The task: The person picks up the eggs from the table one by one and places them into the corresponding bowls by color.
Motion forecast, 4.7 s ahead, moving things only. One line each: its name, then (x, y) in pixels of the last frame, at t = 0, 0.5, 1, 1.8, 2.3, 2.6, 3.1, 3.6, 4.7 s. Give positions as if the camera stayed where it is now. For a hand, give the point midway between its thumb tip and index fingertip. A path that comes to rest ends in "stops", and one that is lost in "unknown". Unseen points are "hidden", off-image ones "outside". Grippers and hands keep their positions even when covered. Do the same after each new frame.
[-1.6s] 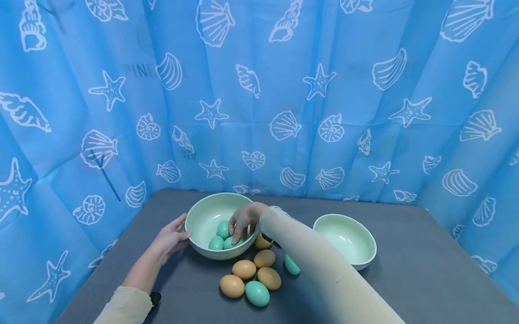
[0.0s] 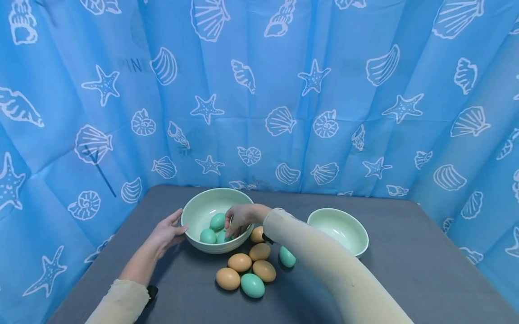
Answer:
right hand: (232, 233) (236, 221) (245, 215) (267, 212) (278, 217) (283, 224) (285, 242) (286, 256) (283, 254)

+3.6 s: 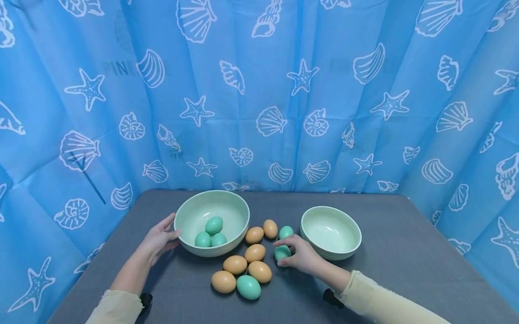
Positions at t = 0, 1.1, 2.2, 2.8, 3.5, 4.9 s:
green egg: (282, 255) (278, 252) (273, 232) (260, 222) (235, 220) (212, 231)
right hand: (281, 255) (278, 254) (274, 228) (262, 219) (238, 217) (213, 230)

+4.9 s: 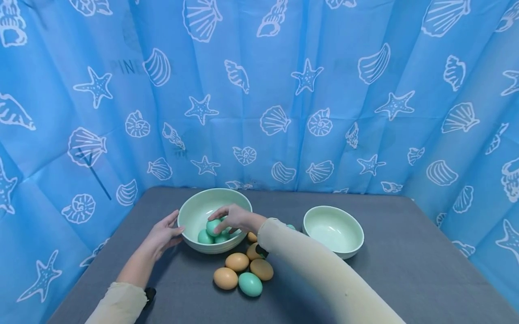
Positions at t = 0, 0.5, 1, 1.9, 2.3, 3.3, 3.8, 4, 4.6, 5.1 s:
green egg: (215, 228) (218, 230) (215, 235) (226, 235) stops
right hand: (216, 227) (217, 230) (214, 237) (222, 223) (235, 216) (283, 216) (285, 226) (286, 229) (288, 233) (289, 234)

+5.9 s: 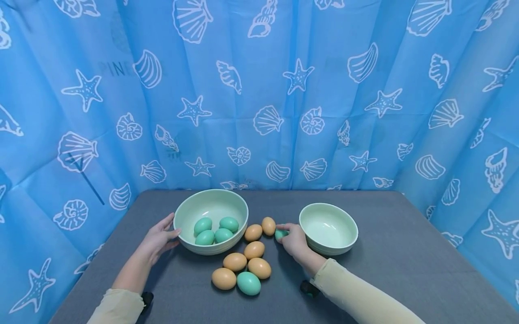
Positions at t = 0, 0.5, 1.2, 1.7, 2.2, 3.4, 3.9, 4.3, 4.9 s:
green egg: (281, 234) (280, 232) (271, 222) (258, 215) (241, 215) (218, 216) (217, 221) stops
right hand: (283, 234) (282, 230) (274, 219) (262, 213) (245, 213) (220, 215) (218, 221) stops

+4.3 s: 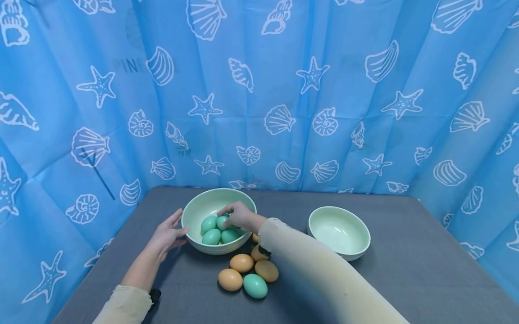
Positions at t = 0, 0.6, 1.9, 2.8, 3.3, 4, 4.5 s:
right hand: (225, 221) (226, 222) (242, 215) (259, 263) (262, 284) (261, 292) (259, 291)

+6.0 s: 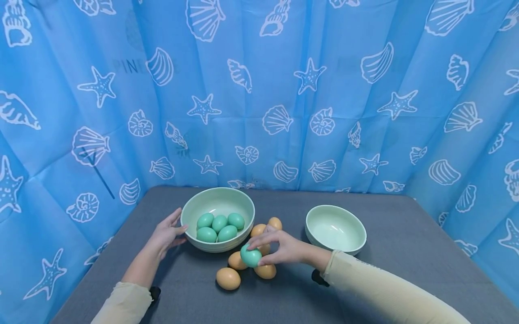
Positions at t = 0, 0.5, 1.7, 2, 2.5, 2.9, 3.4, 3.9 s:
green egg: (251, 256) (249, 246) (235, 226) (230, 226) (224, 227) (220, 228) (219, 235) (217, 237)
right hand: (258, 258) (255, 245) (241, 224) (235, 223) (226, 226) (221, 228) (222, 234) (220, 237)

